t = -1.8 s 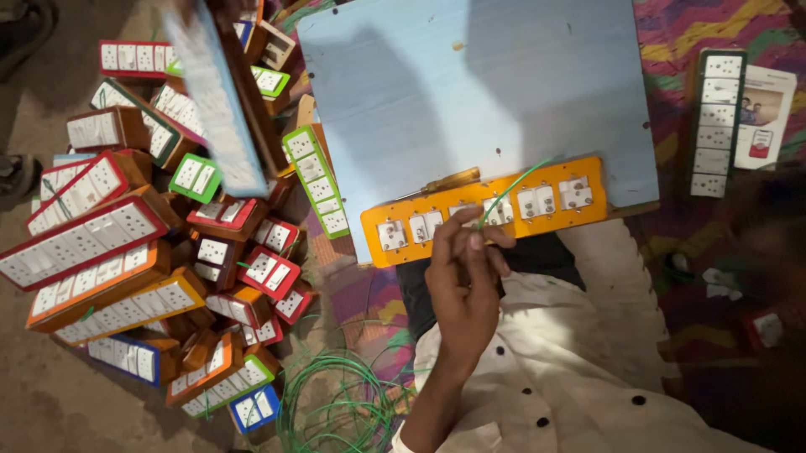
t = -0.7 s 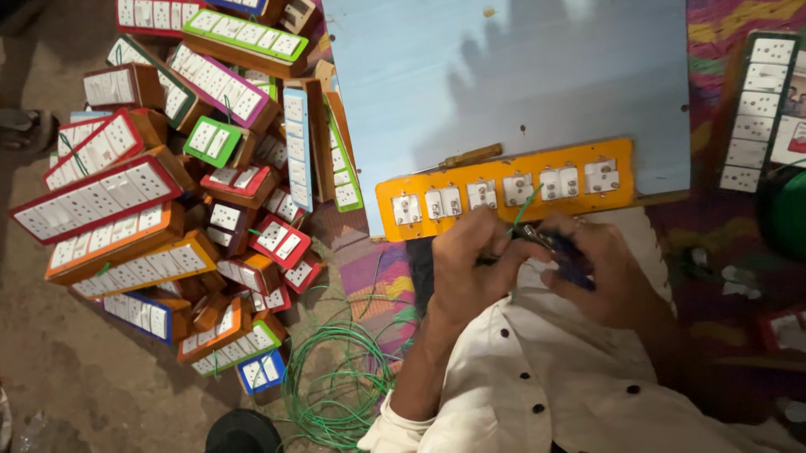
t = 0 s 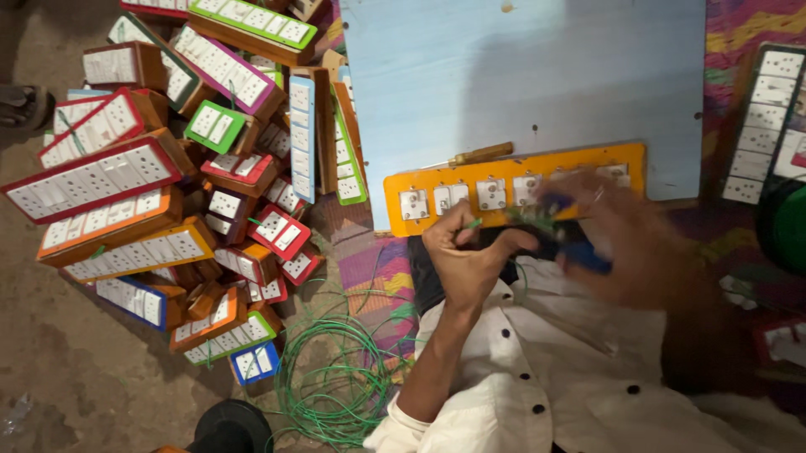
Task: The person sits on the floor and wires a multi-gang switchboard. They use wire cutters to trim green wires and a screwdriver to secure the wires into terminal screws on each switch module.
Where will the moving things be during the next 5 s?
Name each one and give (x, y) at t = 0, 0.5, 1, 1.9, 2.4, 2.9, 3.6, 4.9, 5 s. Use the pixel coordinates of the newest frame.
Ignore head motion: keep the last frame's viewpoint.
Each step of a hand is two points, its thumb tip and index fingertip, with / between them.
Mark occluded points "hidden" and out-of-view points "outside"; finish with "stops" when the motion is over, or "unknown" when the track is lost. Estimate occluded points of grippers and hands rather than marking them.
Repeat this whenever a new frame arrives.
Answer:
blue-handled wire cutters: (560, 230) (593, 7) stops
long green wire: (476, 224) (477, 225) (538, 214) hidden hidden (562, 236) (520, 201) (574, 205) (574, 204)
left hand: (517, 219)/(490, 237) (505, 200)/(511, 199) (543, 226)/(541, 214) (561, 258)/(553, 257) (527, 242)/(499, 260) (549, 244)/(546, 253) (484, 233)/(500, 207) (569, 215)/(570, 201) (568, 210)/(567, 202)
right hand: (564, 255)/(555, 191) (550, 184)/(527, 174) (641, 158)/(615, 159) (554, 235)/(559, 223) (744, 184)/(778, 165) (601, 234)/(603, 221) (560, 186)/(581, 181) (586, 215)/(594, 197) (589, 211)/(600, 200)

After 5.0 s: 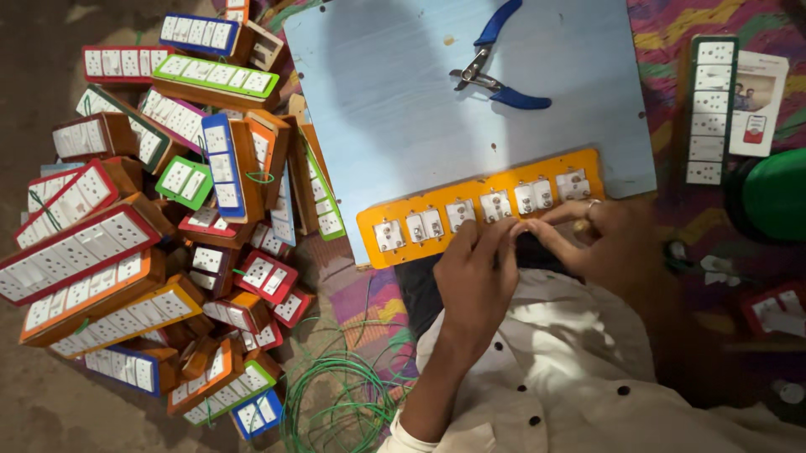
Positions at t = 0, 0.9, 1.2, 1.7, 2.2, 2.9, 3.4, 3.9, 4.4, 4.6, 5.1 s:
blue-handled wire cutters: (489, 70) (489, 70) (489, 70) (489, 70) (489, 70) (489, 70) (489, 70) (489, 70) (489, 70) (489, 70) (455, 69)
amber-handled screwdriver: hidden (577, 220) (572, 218) (564, 215) (564, 203) (572, 187) (565, 210) (576, 210) (576, 218) (574, 220) (386, 201)
long green wire: (519, 221) (492, 211) (492, 208) (502, 202) (441, 286) (448, 269) (450, 272) (457, 270) (452, 269) stops
left hand: (512, 230)/(508, 222) (479, 223)/(476, 213) (485, 222)/(479, 214) (497, 211)/(491, 205) (512, 211)/(508, 205) (519, 218)/(530, 189) (550, 202)/(540, 190) (555, 202)/(547, 190) (560, 202)/(550, 191) (548, 200)/(536, 190) (549, 191)/(535, 186)
right hand: (535, 226)/(544, 213) (533, 208)/(541, 195) (537, 201)/(532, 190) (539, 209)/(538, 190) (539, 203)/(551, 189) (593, 191)/(605, 171) (592, 211)/(572, 203) (604, 208)/(607, 195) (608, 219)/(589, 191) (594, 211)/(588, 182) (455, 118)/(452, 68)

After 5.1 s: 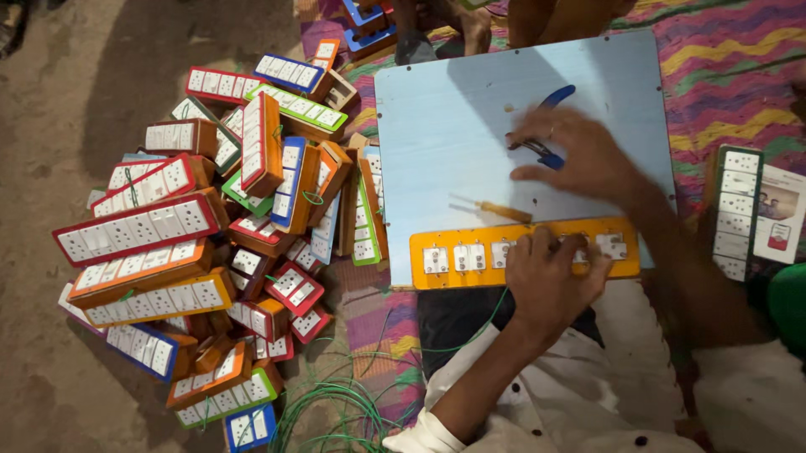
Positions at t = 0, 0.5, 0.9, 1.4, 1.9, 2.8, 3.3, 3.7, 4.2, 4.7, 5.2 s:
blue-handled wire cutters: (542, 141) (666, 158) (487, 318) (477, 310) (516, 342) (581, 269) (596, 282) (598, 281) (605, 285) (605, 278) (607, 276)
long green wire: (499, 302) (557, 280) (472, 266) (448, 279) (484, 316) (499, 240) (522, 268) (523, 273) (539, 263) (543, 264) (544, 271)
short green wire piece: hidden hidden hidden hidden (500, 273) (553, 245) (563, 243) (567, 248) (568, 251) (573, 243) (572, 244)
left hand: (595, 252)/(583, 245) (567, 346)/(541, 287) (451, 277)/(446, 263) (448, 285)/(443, 278) (482, 329)/(467, 336) (544, 255)/(516, 245) (571, 259)/(531, 267) (574, 253)/(537, 273) (572, 251)/(559, 243) (570, 250)/(559, 247) (573, 253)/(544, 273)
right hand: (520, 183)/(522, 145) (663, 152)/(632, 158) (500, 325)/(476, 326) (469, 334)/(469, 322) (511, 361)/(509, 328) (574, 285)/(581, 236) (582, 296)/(585, 275) (596, 311)/(585, 273) (599, 315)/(595, 264) (595, 294)/(608, 259) (611, 316)/(584, 273)

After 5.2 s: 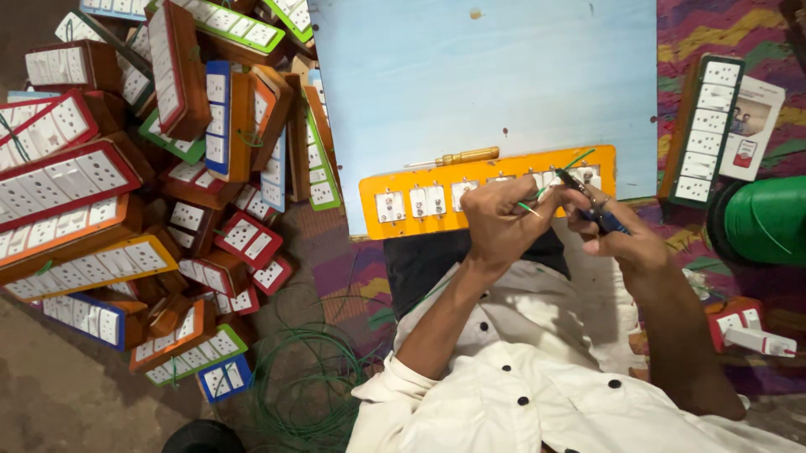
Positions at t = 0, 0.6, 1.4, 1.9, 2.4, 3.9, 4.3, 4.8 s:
blue-handled wire cutters: (594, 206) (591, 212) (611, 223) (531, 79) stops
amber-handled screwdriver: (458, 157) (458, 157) (458, 157) (458, 157) (458, 157) (458, 157) (498, 160) (591, 195)
long green wire: (525, 208) (526, 212) (524, 207) (510, 208) (528, 213) (528, 222) (361, 305) (443, 243)
short green wire piece: (560, 174) (565, 183) (548, 196) (573, 145) (606, 132) hidden (553, 177) (526, 192)
left hand: (562, 185)/(525, 209) (573, 187)/(522, 217) (578, 191)/(526, 205) (542, 168)/(546, 162) (565, 174)/(566, 164) (562, 184)/(542, 193) (385, 250)/(400, 245) (479, 209)/(443, 178)
right hand: (595, 252)/(567, 201) (606, 262)/(568, 215) (607, 255)/(591, 206) (599, 147)/(571, 115) (629, 127)/(607, 109) (654, 118)/(653, 91) (519, 166)/(516, 148) (554, 202)/(570, 180)

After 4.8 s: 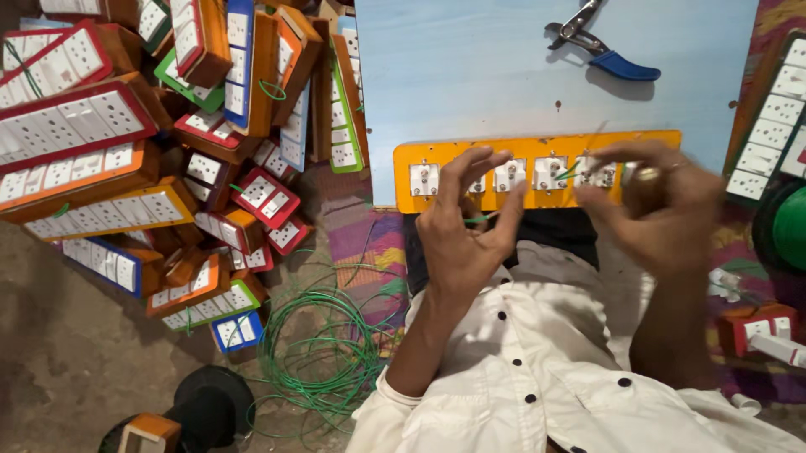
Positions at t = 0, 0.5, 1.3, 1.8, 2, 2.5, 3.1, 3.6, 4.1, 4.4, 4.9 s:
amber-handled screwdriver: (645, 179) (602, 202) (583, 197) (577, 195) (574, 193) (573, 194) (574, 193) (579, 192) (578, 196) (605, 185) (676, 235)
long green wire: (477, 220) (456, 236) (473, 208) (467, 203) (465, 202) (456, 216) (436, 218) (461, 212) (457, 207) (453, 229) (535, 233)
short green wire piece: (569, 171) (532, 189) (532, 184) (528, 181) (528, 179) (526, 181) (529, 180) (532, 177) (530, 181) (564, 170) (611, 195)
left hand: (520, 186)/(484, 149) (491, 195)/(459, 148) (480, 192)/(457, 136) (476, 189)/(451, 133) (476, 186)/(450, 131) (479, 177)/(426, 144) (458, 175)/(410, 151) (479, 183)/(447, 138) (478, 185)/(446, 137) (488, 191)/(457, 155) (576, 188)/(582, 184)
right hand: (600, 184)/(621, 161) (548, 186)/(557, 173) (535, 184)/(542, 171) (532, 181)/(539, 168) (527, 180)/(536, 166) (526, 180)/(536, 170) (527, 177)/(537, 172) (534, 175)/(542, 173) (530, 180)/(540, 174) (560, 166)/(571, 169) (622, 212)/(620, 180)

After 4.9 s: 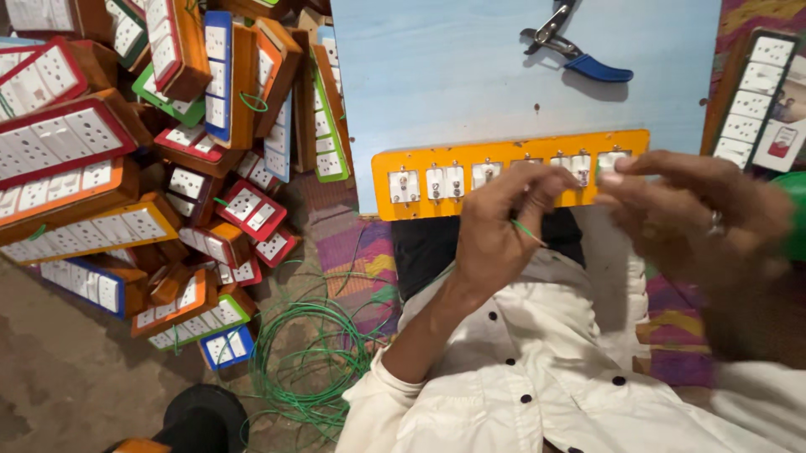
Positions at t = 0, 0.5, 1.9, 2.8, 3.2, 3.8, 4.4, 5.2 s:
amber-handled screwdriver: (657, 226) hidden (574, 200) (563, 203) (562, 202) (549, 200) (538, 195) (530, 190)
long green wire: (523, 229) (567, 263) (462, 228) (463, 214) (461, 213) (448, 220) (435, 198) (426, 199)
short green wire piece: (594, 190) (642, 214) (511, 180) (536, 192) (534, 189) (494, 186) (487, 185) (481, 182)
left hand: (560, 184)/(566, 180) (581, 224)/(611, 192) (466, 195)/(465, 182) (472, 193)/(465, 182) (474, 196)/(467, 183) (464, 196)/(458, 171) (447, 191)/(439, 178) (445, 191)/(437, 175)
right hand: (605, 206)/(603, 175) (687, 228)/(670, 202) (526, 184)/(529, 169) (522, 187)/(527, 174) (521, 189)/(527, 173) (507, 189)/(513, 171) (499, 195)/(507, 176) (492, 195)/(502, 153)

